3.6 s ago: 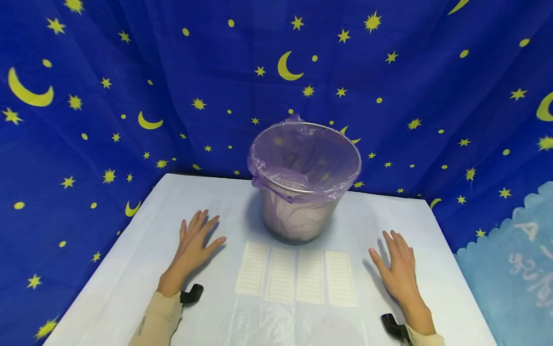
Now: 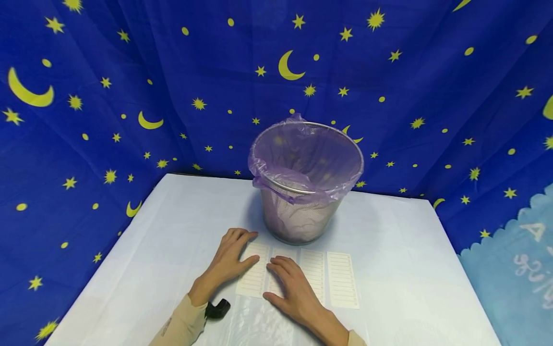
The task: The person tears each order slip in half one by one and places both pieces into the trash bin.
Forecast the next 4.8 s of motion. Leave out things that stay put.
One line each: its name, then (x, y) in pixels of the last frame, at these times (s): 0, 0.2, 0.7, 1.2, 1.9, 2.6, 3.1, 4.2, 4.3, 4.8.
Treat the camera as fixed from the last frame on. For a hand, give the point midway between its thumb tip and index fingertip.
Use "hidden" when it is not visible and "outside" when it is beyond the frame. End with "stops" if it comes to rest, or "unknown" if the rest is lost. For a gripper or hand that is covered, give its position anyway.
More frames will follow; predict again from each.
white lined order slip: (253, 271) (253, 271) (253, 271) (253, 271) (254, 270) (264, 266) (270, 263) (285, 264) (285, 264) (293, 260)
left hand: (255, 246) (255, 247) (255, 249) (251, 246) (250, 244) (254, 244) (255, 246) (264, 249) (263, 249) (267, 244)
right hand: (263, 281) (263, 281) (264, 281) (264, 281) (265, 276) (272, 276) (280, 269) (299, 264) (300, 263) (308, 254)

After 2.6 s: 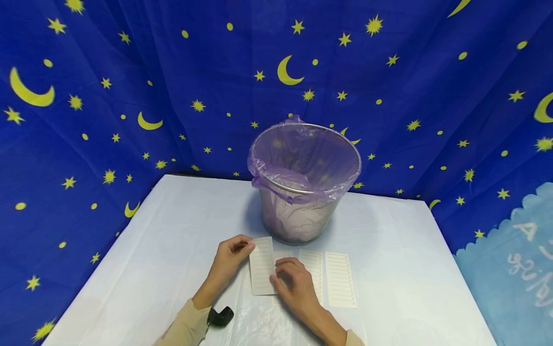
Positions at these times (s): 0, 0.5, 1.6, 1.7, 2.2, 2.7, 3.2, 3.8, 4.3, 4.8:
white lined order slip: (263, 266) (269, 263) (283, 263) (284, 263) (292, 259) (297, 252) (301, 242) (302, 235) (304, 226) (309, 211)
left hand: (253, 244) (253, 246) (262, 249) (262, 249) (266, 243) (267, 240) (270, 231) (269, 224) (269, 216) (272, 204)
right hand: (271, 276) (279, 269) (297, 264) (299, 262) (307, 254) (312, 246) (319, 235) (320, 228) (321, 217) (327, 201)

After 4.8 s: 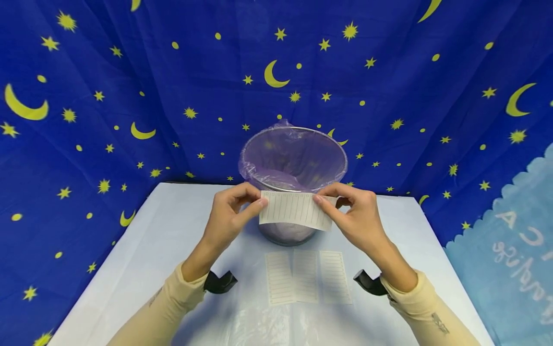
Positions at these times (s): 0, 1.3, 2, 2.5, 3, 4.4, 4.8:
white lined order slip: (296, 209) (299, 172) (300, 158) (299, 156) (302, 154) stops
left hand: (263, 203) (265, 165) (273, 149) (287, 140) (292, 137) (298, 129) (299, 133)
right hand: (314, 199) (315, 159) (316, 144) (314, 142) (311, 139) (305, 130) (306, 131)

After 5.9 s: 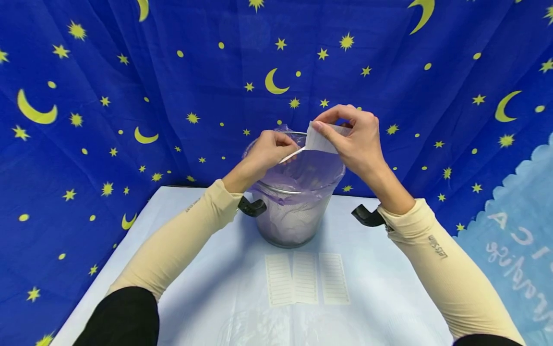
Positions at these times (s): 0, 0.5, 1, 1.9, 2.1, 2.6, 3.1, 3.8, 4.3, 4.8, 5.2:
left hand: (296, 150) (289, 148) (282, 139) (272, 139) (266, 138) (247, 137) (236, 145) (232, 160) (235, 175) (237, 187) (237, 193)
right hand: (313, 123) (317, 118) (314, 128) (320, 141) (326, 142) (343, 149) (348, 160) (349, 177) (346, 191) (341, 204) (337, 211)

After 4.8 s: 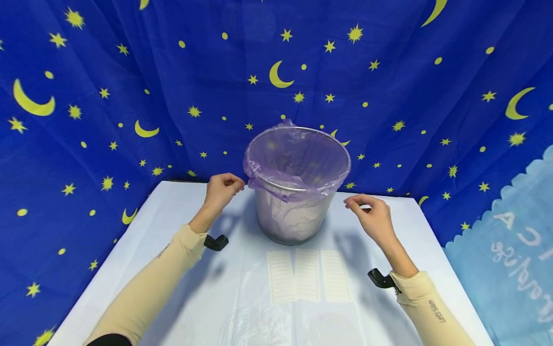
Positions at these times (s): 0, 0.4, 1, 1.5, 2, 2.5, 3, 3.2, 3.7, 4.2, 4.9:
left hand: (240, 183) (240, 190) (242, 200) (243, 207) (247, 214) (248, 219) (248, 226) (248, 228) (250, 231) (251, 232) (262, 242)
right hand: (346, 202) (341, 209) (336, 217) (330, 226) (324, 234) (325, 239) (324, 244) (322, 246) (316, 251) (313, 255) (303, 265)

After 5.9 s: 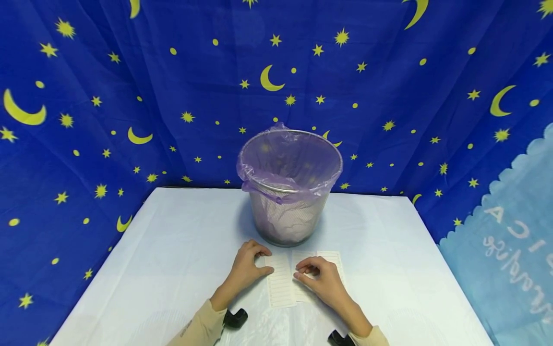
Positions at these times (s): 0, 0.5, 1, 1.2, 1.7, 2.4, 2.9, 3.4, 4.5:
white lined order slip: (281, 281) (281, 281) (280, 276) (280, 271) (277, 263) (279, 266) (279, 271) (279, 269) (284, 253)
left hand: (270, 264) (270, 268) (266, 260) (264, 256) (258, 251) (261, 254) (262, 255) (262, 251) (264, 236)
right hand: (294, 273) (294, 273) (294, 273) (292, 274) (291, 277) (293, 271) (295, 274) (297, 268) (307, 248)

